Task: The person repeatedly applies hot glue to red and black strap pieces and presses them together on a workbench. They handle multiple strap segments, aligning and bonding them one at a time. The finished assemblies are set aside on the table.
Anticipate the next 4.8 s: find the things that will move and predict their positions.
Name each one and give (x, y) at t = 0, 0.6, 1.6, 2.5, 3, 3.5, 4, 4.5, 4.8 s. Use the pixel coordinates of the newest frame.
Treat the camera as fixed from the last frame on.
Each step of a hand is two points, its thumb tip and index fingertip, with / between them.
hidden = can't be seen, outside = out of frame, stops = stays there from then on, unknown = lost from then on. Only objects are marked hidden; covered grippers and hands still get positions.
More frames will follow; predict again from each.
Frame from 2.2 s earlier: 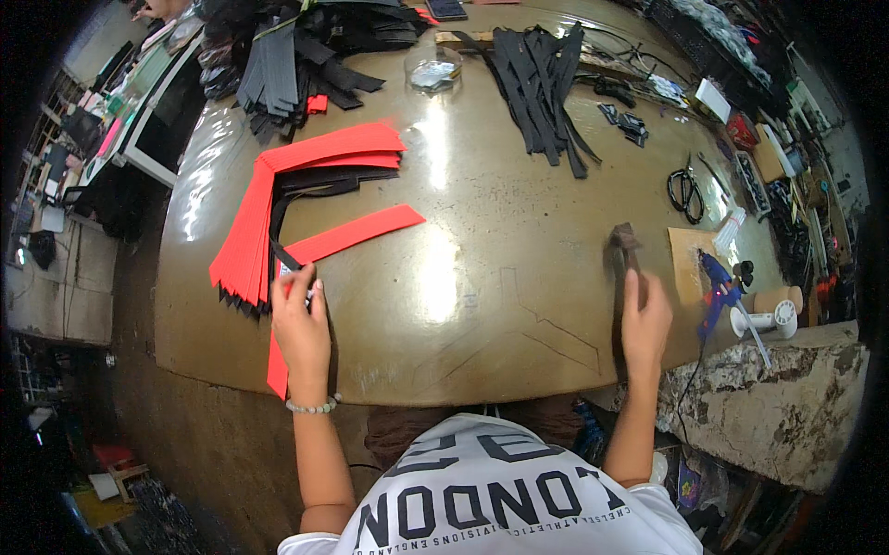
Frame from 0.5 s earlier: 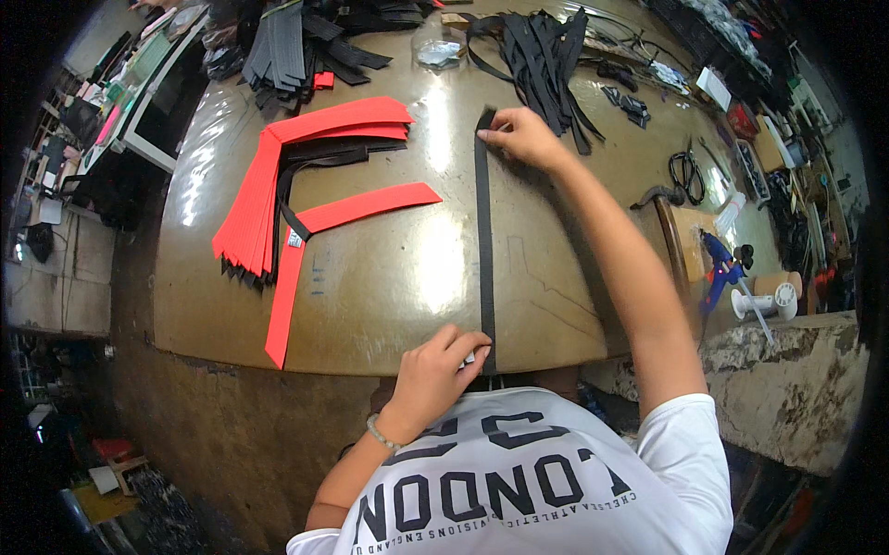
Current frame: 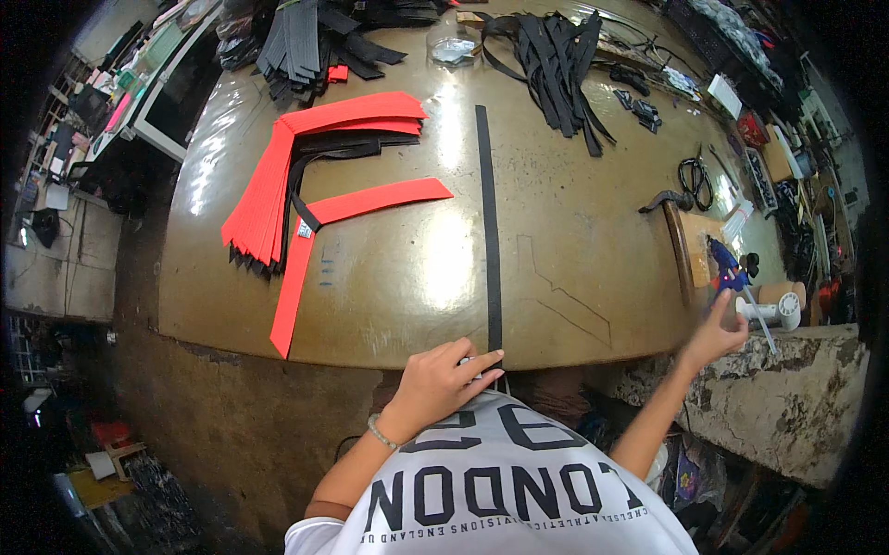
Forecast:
blue hot glue gun: (729, 268) (564, 252) (743, 262) (737, 282) (737, 282) (737, 282) (738, 254) (554, 222) (551, 239)
red V-shaped strap: hidden hidden hidden (529, 212) (492, 253) stops
small stack of white labels: hidden hidden (324, 264) (442, 241) (455, 261) (462, 265) (468, 268) stops
left hand: (496, 375)/(501, 352) (494, 376)/(498, 356) (346, 247)/(338, 243) (503, 228)/(481, 217) (479, 258)/(463, 256) (474, 277)/(491, 259) (480, 264)/(472, 251) stops
right hand: (719, 285)/(736, 299) (556, 272)/(575, 234) (740, 264)/(742, 269) (528, 265)/(537, 206) (508, 261)/(515, 248) (559, 276)/(566, 262) (720, 247)/(729, 247) (546, 234)/(563, 218) (543, 251)/(561, 231)

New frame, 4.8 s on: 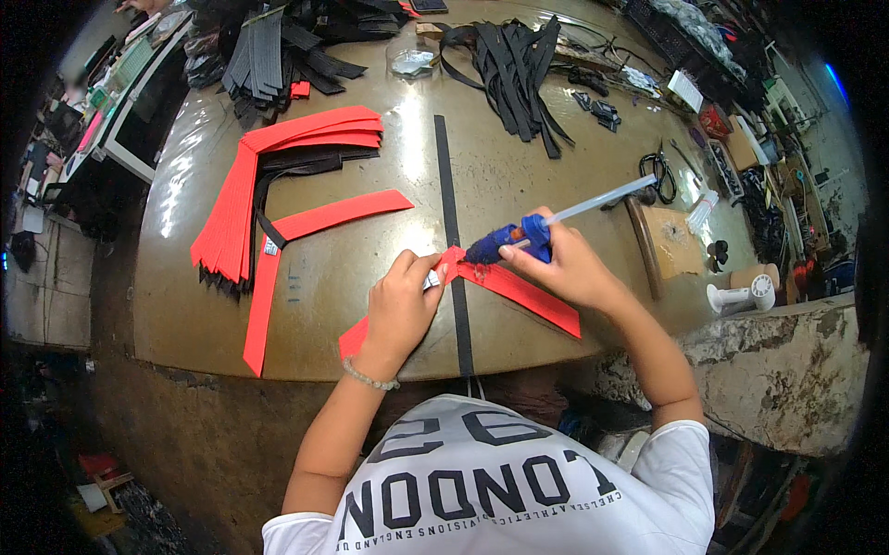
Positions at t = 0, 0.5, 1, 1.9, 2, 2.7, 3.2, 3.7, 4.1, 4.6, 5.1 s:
blue hot glue gun: (511, 241) (631, 227) (697, 272) (697, 272) (697, 272) (689, 269) (698, 274) stops
small stack of white labels: (431, 280) (428, 278) (427, 285) (425, 286) (425, 288) (414, 291) (410, 291) (405, 295) (406, 293) (425, 394) (421, 355)
bunch of black labels: (601, 111) (601, 111) (601, 111) (590, 164) stops
small black label: hidden hidden hidden (582, 100) (582, 100) (582, 100) (582, 100) (582, 100) (589, 109) (553, 188) (469, 343)
left hand: (444, 271)/(436, 262) (444, 270)/(434, 260) (439, 277)/(432, 268) (441, 277)/(434, 266) (439, 276)/(435, 267) (435, 276)/(434, 269) (433, 275)/(432, 269) (427, 276)/(426, 269) (429, 273)/(429, 265) (448, 389)/(455, 374) (456, 346)/(451, 342)
right hand: (505, 255)/(523, 233) (629, 243)/(625, 247) (627, 163)/(634, 157) (595, 160)/(603, 149) (620, 170)/(624, 160) (680, 277)/(682, 280) (689, 280)/(692, 293) (596, 115)/(597, 116) (586, 109)/(592, 113) (533, 305)/(529, 289) (485, 340)/(490, 303)

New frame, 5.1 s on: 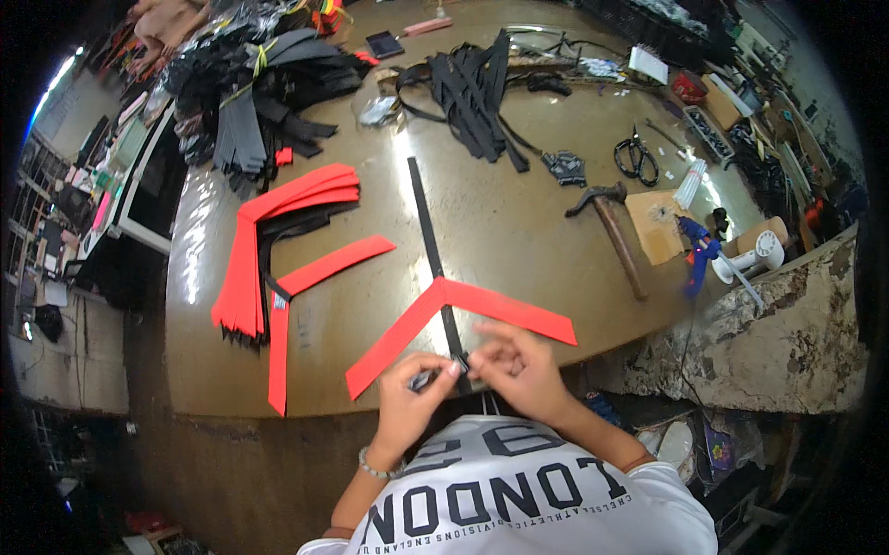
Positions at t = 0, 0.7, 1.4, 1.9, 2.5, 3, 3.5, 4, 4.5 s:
claw hammer with wooden handle: (617, 239) (617, 239) (617, 239) (617, 239) (617, 239) (617, 239) (617, 239) (617, 239) (598, 212)
red V-shaped strap: (443, 290) (449, 298) (449, 297) (452, 298) (446, 295) (458, 306) (450, 302) stops
small stack of white labels: (421, 380) (415, 319) (425, 319) (434, 321) (433, 323) (434, 324) (426, 327) (436, 331) (417, 336)
small black label: (463, 364) (442, 308) (446, 308) (449, 306) (448, 306) (442, 309) stops
left hand: (451, 367)/(448, 365) (437, 310)/(424, 305) (444, 310)/(433, 297) (444, 312)/(440, 305) (445, 312)/(440, 306) (448, 313)/(440, 305) (443, 316)/(442, 293) (440, 319)/(439, 300) (422, 325)/(419, 317)
right hand: (478, 358)/(478, 323) (494, 333)/(493, 322) (481, 404)/(466, 376) (468, 351)/(453, 334) (467, 315)/(459, 304) (451, 288)/(453, 284) (479, 326)/(453, 303) (474, 335)/(453, 309) (592, 235)/(605, 243)

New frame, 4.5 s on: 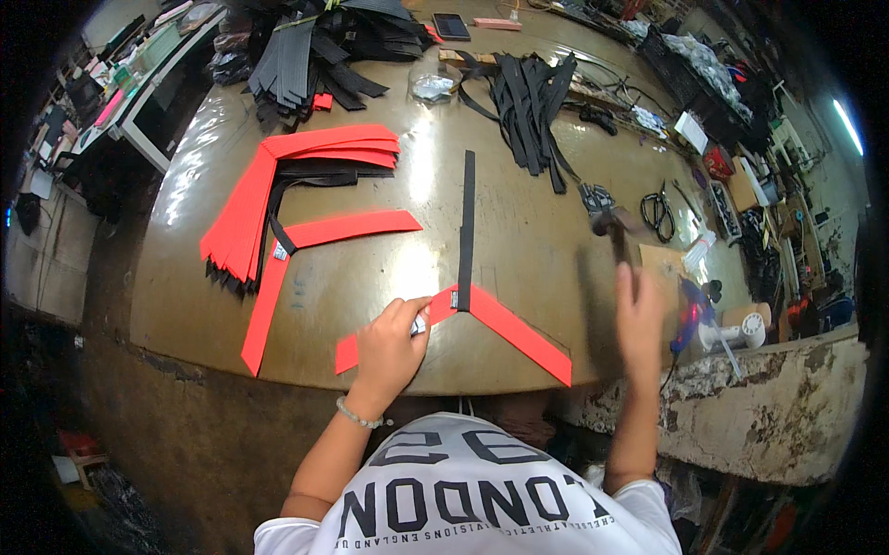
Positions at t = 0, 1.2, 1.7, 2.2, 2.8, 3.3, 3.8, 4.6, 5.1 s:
claw hammer with wooden handle: (620, 253) (608, 280) stops
blue hot glue gun: (693, 308) (693, 308) (693, 308) (693, 308) (693, 308) (693, 308) (699, 271) (705, 298) (691, 299)
black webbing strap: (465, 257) (502, 213) (499, 280) (452, 323) (459, 335) (469, 317) stops
red V-shaped strap: (467, 297) (437, 301) (465, 334) (460, 311) (459, 313) (454, 296) (464, 285) stops
small stack of white labels: (418, 325) hidden (432, 336) (420, 316) hidden hidden hidden (446, 322) (439, 322)
left hand: (426, 314)/(425, 305) (442, 309)/(444, 300) (464, 335)/(457, 321) (439, 311)/(435, 300) (440, 320)/(451, 304) (441, 308)/(446, 288) (443, 316)/(452, 299) (449, 320)/(455, 302) (448, 312)/(451, 302)
right hand: (611, 272)/(618, 283) (463, 295)/(441, 296) (465, 337)/(458, 324) (456, 311)/(453, 276) (454, 364)/(453, 348) (689, 336)/(704, 336) (704, 280)/(701, 271) (696, 301)/(705, 302) (683, 299)/(688, 308)

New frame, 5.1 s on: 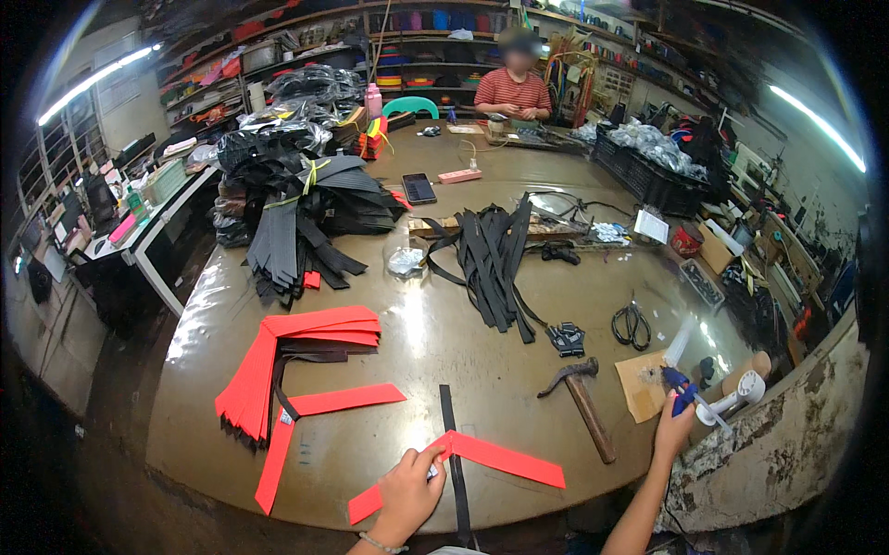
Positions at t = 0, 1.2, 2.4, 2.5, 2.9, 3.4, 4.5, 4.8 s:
blue hot glue gun: (681, 388) (678, 396) (678, 396) (678, 396) (678, 396) (686, 388) (506, 432) (512, 465)
small stack of white labels: (432, 472) (428, 475) (410, 482) (412, 481) (423, 474) (437, 470) stops
left hand: (439, 462)/(441, 454) (437, 463)/(439, 454) (421, 470)/(423, 463) (423, 469)/(424, 461) (437, 464)/(437, 453) (443, 468)/(445, 451) (443, 462)/(447, 448) (437, 468)/(443, 446)
right hand: (674, 391)/(684, 394) (608, 491)/(622, 487) (512, 485)/(515, 486) (512, 485)/(516, 486) (602, 503)/(601, 506) (677, 399)/(702, 387) (505, 447)/(518, 410) (521, 474)/(526, 444)

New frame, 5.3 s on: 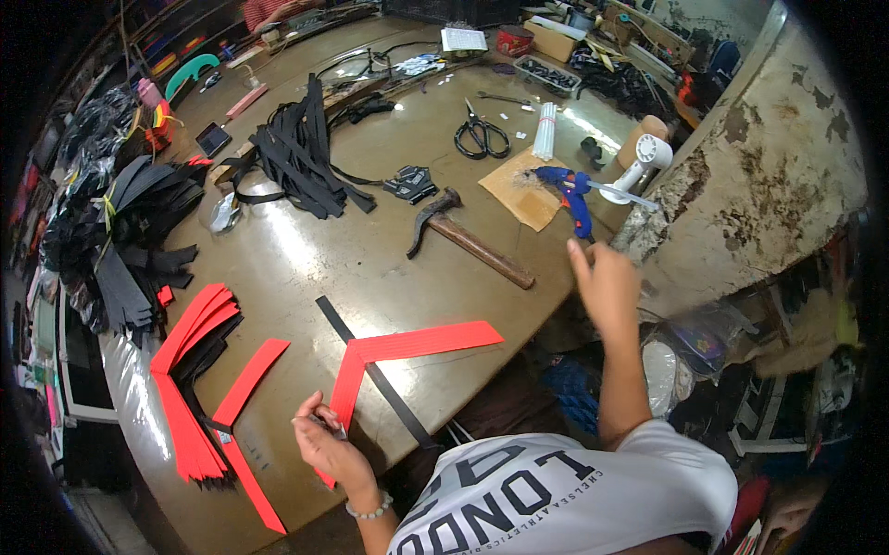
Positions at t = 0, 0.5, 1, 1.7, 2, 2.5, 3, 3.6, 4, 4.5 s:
small stack of white labels: (333, 427) (369, 401) (351, 415) (368, 402) (366, 405) (363, 409) (358, 408) (365, 408) (351, 381) (341, 369)
small white label: hidden hidden (398, 381) (388, 379) (398, 391) (389, 379) (384, 372) (383, 369) (368, 354) (369, 348)
left hand: (295, 413)/(328, 399) (328, 388)/(367, 359) (376, 391)/(381, 389) (387, 383)/(390, 368) (385, 397)/(381, 386) (384, 387)/(385, 382) (376, 381)/(381, 379) (380, 381)/(380, 381) (366, 362)/(358, 367) (358, 350)/(343, 363)
right hand: (564, 252)/(580, 261) (388, 401)/(376, 394) (421, 376)/(401, 372) (394, 371)/(379, 351) (402, 373)/(391, 390) (399, 379)/(391, 372) (394, 374)/(385, 366) (396, 370)/(390, 363) (380, 355)/(391, 349) (375, 350)/(390, 343)

